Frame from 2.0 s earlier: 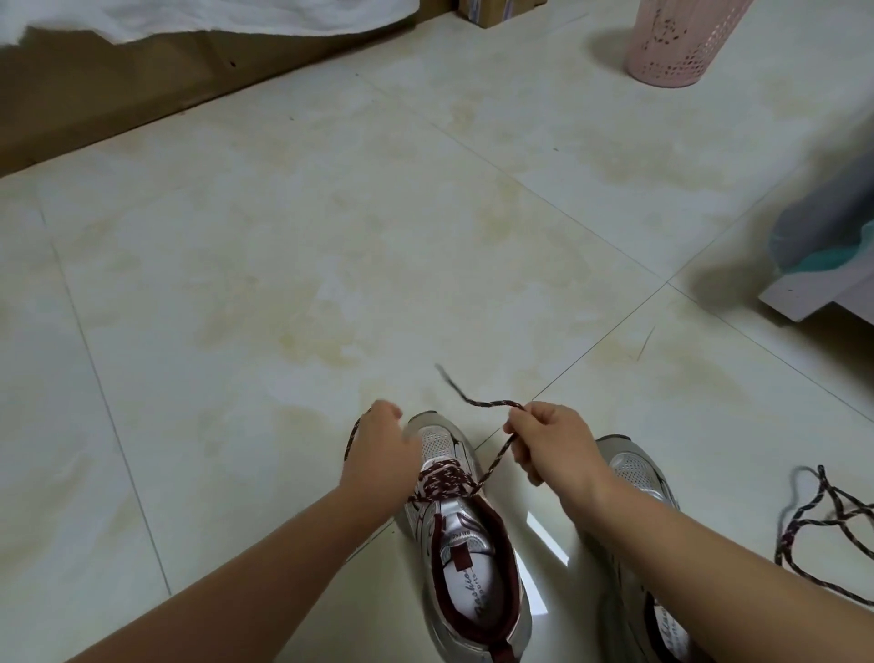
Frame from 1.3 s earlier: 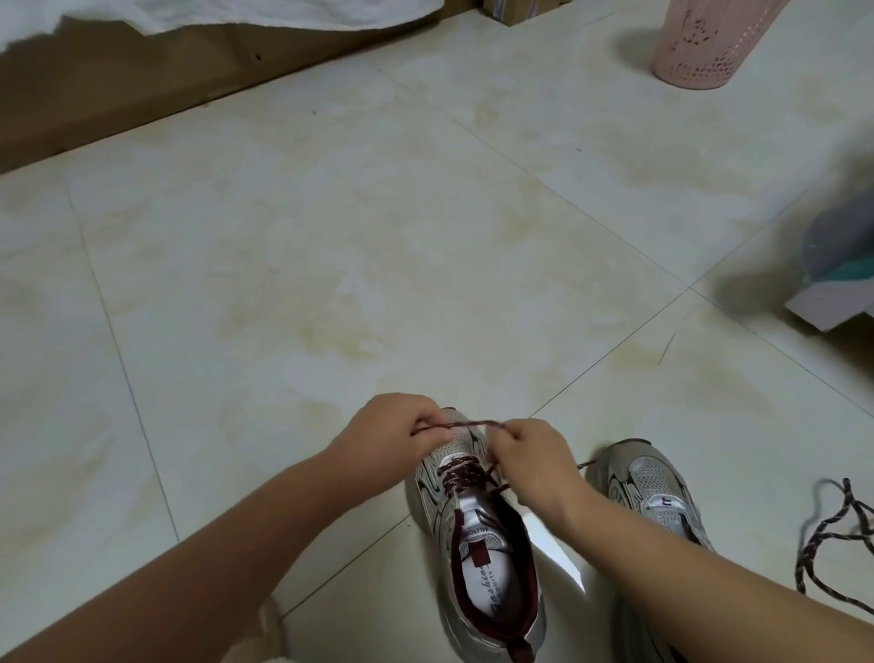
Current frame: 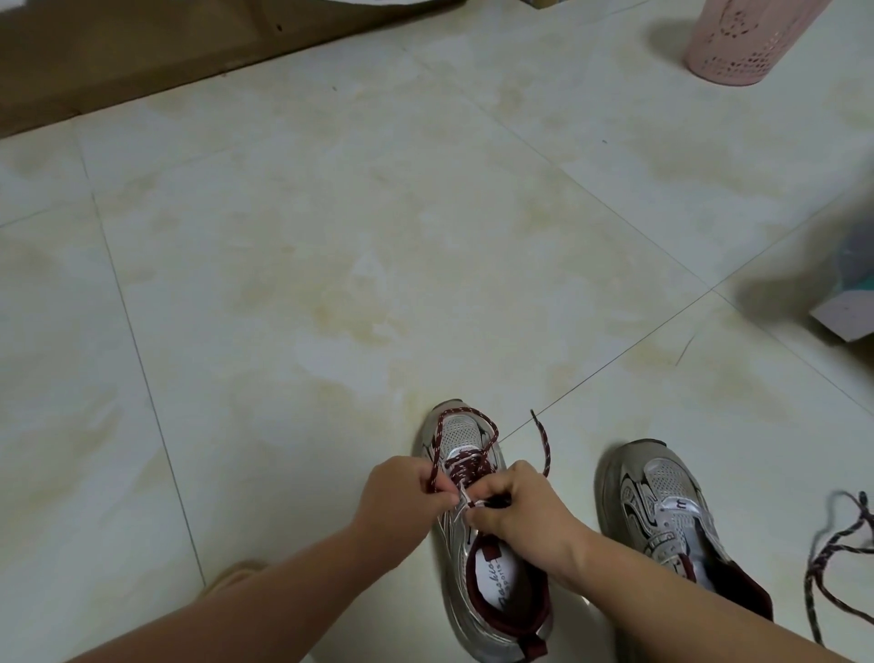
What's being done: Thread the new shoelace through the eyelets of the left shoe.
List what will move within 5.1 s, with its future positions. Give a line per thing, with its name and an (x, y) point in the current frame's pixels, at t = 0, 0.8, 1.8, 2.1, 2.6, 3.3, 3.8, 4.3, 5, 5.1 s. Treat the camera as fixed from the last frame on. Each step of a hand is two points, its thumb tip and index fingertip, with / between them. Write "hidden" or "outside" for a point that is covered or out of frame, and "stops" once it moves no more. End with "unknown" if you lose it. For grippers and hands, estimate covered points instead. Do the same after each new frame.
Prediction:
silver and maroon sneaker: (481, 533) (483, 535) (482, 531) (483, 524) (483, 525) (499, 522) (499, 516) (508, 520) (499, 525) (499, 526)
maroon patterned shoelace: (467, 458) (472, 459) (466, 452) (487, 458) (479, 467) (522, 437) (485, 463) (492, 455) (485, 454) (485, 456)
left hand: (457, 493)/(460, 498) (464, 496)/(453, 488) (468, 516)/(461, 484) (461, 506)/(459, 485) (461, 501)/(451, 497) (516, 469)/(506, 478) (369, 416)/(370, 437) (536, 479)/(517, 507) (510, 508)/(525, 505) (508, 506)/(525, 511)
right hand: (457, 518)/(452, 507) (467, 508)/(451, 507) (489, 485)/(477, 498) (540, 336)/(551, 341) (519, 443)/(530, 445) (562, 369)/(532, 355) (557, 438)/(548, 443) (544, 476)/(545, 479) (524, 473)/(512, 479) (520, 472)/(508, 477)

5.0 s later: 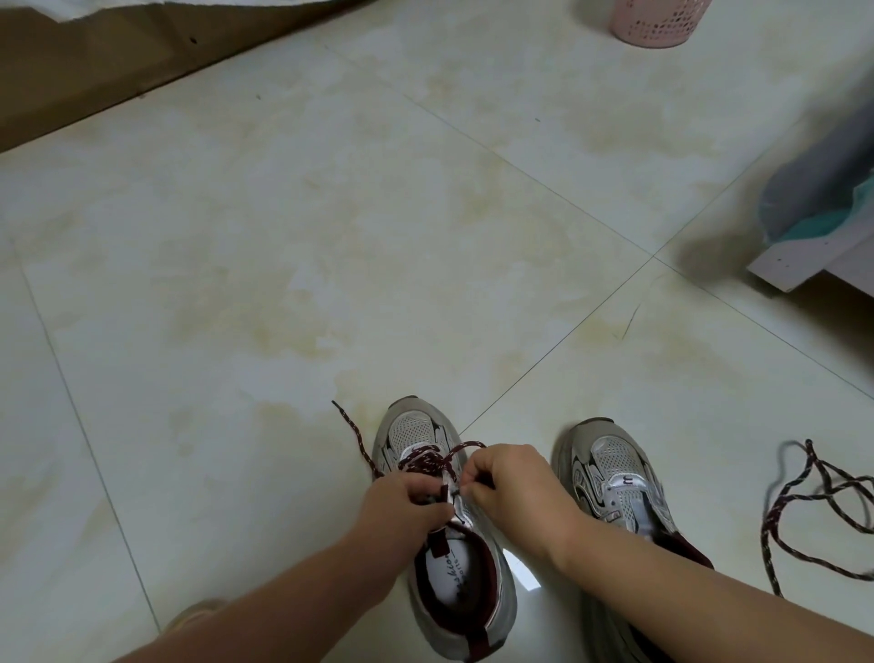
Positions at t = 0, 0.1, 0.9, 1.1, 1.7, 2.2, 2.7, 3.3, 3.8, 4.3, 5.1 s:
silver and maroon sneaker: (442, 530) (442, 531) (442, 534) (441, 534) (439, 530) (433, 533) (429, 541) stops
maroon patterned shoelace: (425, 459) (424, 461) (422, 459) (422, 460) (424, 473) (419, 495) (417, 476) (396, 488) (408, 480) stops
left hand: (454, 510)/(465, 506) (452, 509)/(463, 514) (448, 495)/(449, 514) (430, 491)/(427, 510) (419, 462)/(408, 463) (407, 511)/(402, 527) (413, 434)/(420, 430) (409, 452)/(400, 475) (364, 515)/(351, 536) (380, 516)/(378, 514) (403, 507)/(384, 527)
right hand: (465, 473)/(455, 480) (460, 473)/(451, 479) (460, 473)/(447, 480) (438, 477)/(462, 474) (453, 497)/(480, 507) (467, 499)/(484, 525) (452, 432)/(457, 454) (391, 480)/(394, 487) (435, 428)/(441, 423) (393, 535)/(395, 532) (420, 518)/(402, 518)

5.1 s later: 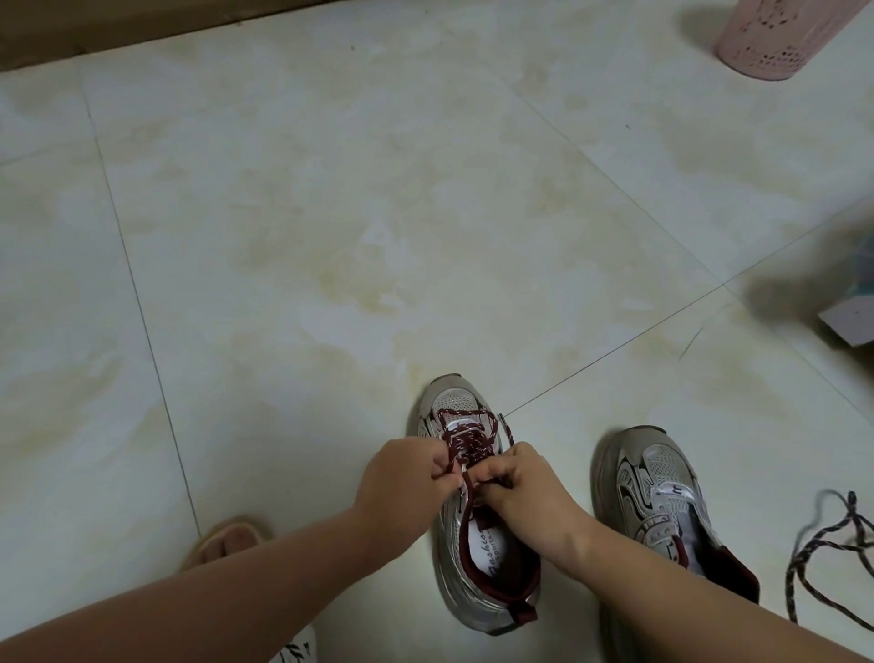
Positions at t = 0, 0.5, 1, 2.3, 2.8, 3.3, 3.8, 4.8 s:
silver and maroon sneaker: (475, 503) (473, 503) (477, 502) (492, 493) (492, 495) (490, 499) stops
maroon patterned shoelace: (468, 439) (463, 437) (482, 450) (528, 434) (482, 444) stops
left hand: (460, 468)/(444, 482) (462, 498)/(456, 471) (469, 481)/(447, 481) (519, 440)/(491, 462) (378, 403)/(369, 422) (520, 471)/(498, 497) (505, 490)/(516, 496) (491, 479)/(500, 496)
right hand: (473, 482)/(454, 479) (481, 463)/(477, 480) (522, 360)/(528, 386) (568, 372)/(552, 370) (535, 439)/(519, 440) (532, 455)/(518, 456) (521, 447)/(516, 449) (507, 499)/(533, 496)

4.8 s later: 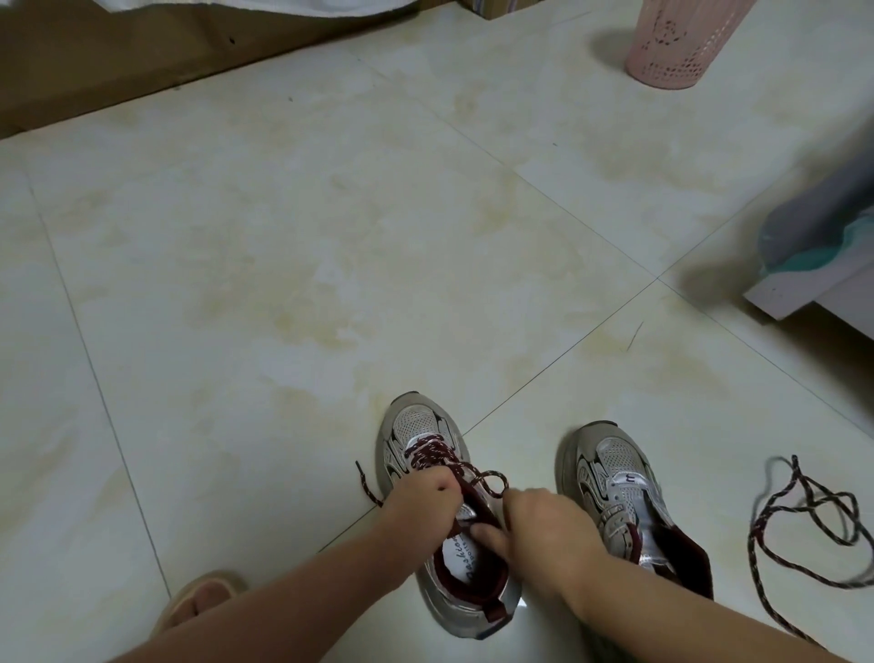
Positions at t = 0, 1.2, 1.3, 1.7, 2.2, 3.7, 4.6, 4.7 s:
maroon patterned shoelace: (440, 459) (429, 472) (429, 472) (421, 472) stops
left hand: (451, 494)/(459, 509) (401, 513)/(389, 520) (405, 481)/(393, 497) (401, 442)/(399, 462) (426, 476)/(428, 465) (421, 507)/(421, 509) (422, 503)/(399, 501) (418, 506)/(400, 502)
right hand: (468, 511)/(496, 504) (492, 441)/(489, 448) (500, 429)/(518, 420) (415, 504)/(434, 535) (436, 473)/(415, 498) (419, 500)/(418, 503) (454, 425)/(458, 444) (429, 456)/(438, 460)

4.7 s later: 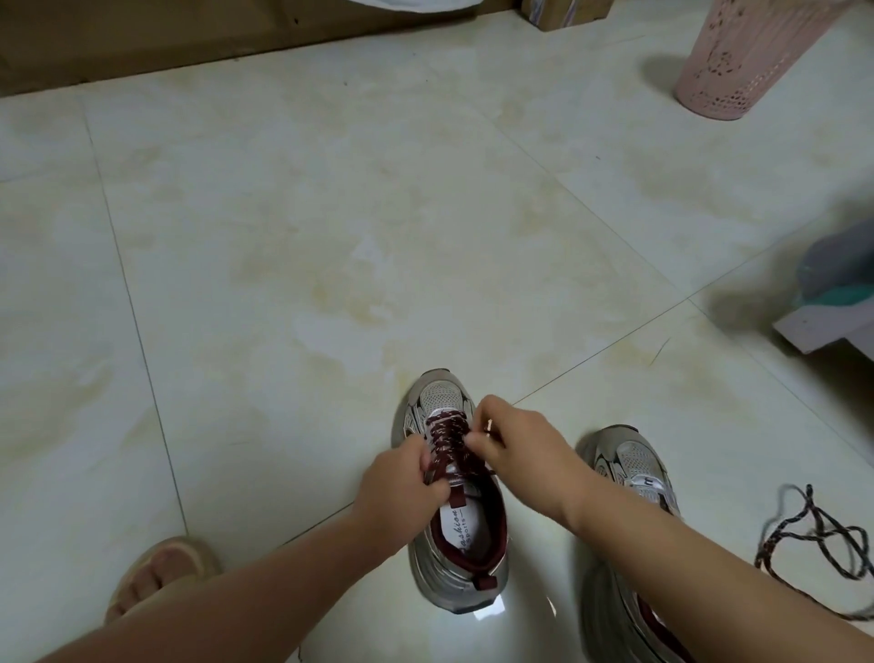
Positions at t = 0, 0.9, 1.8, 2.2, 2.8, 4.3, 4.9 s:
maroon patterned shoelace: (451, 446) (456, 446) (460, 446) (463, 452) (454, 452) (456, 462) (451, 445)
left hand: (442, 480)/(426, 473) (441, 416)/(446, 423) (417, 438)/(429, 440) (459, 428)/(452, 432) (427, 446)/(434, 451) (439, 425)/(434, 429) (413, 458)/(417, 466)
right hand: (463, 430)/(471, 435) (463, 408)/(456, 412) (491, 423)/(483, 431) (469, 422)/(458, 425) (465, 425)/(461, 424) (470, 427)/(468, 436) (478, 437)/(486, 448)

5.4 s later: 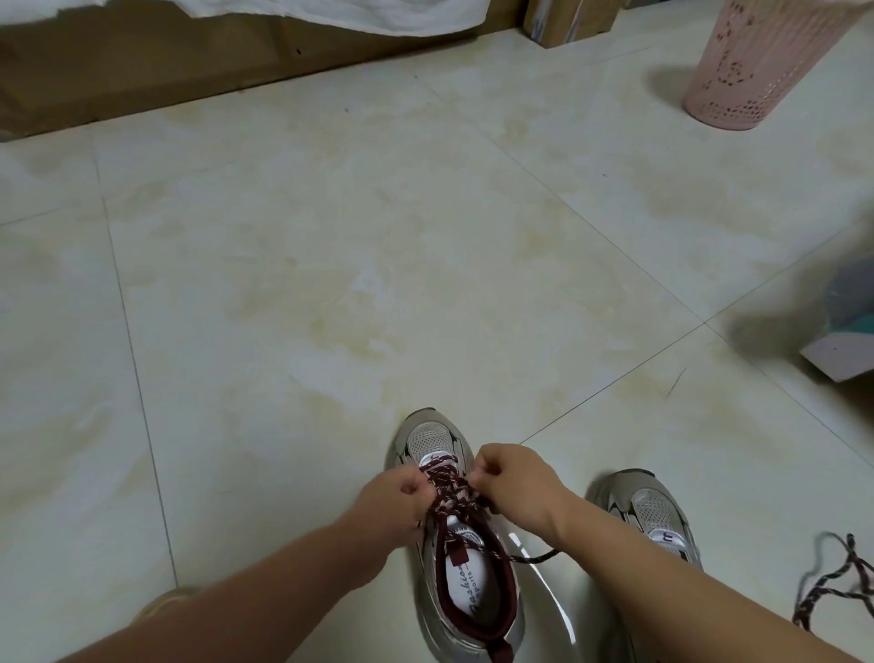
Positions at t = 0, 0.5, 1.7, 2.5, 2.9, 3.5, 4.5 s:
left hand: (431, 492)/(431, 502) (432, 488)/(431, 500) (415, 507)/(420, 518) (437, 492)/(426, 504) (437, 498)/(425, 507) (435, 504)/(431, 486) (442, 451)/(443, 455)
right hand: (470, 474)/(476, 485) (463, 463)/(474, 481) (484, 485)/(479, 495) (481, 471)/(488, 488) (488, 473)/(495, 484) (497, 506)/(505, 488) (478, 449)/(471, 453)

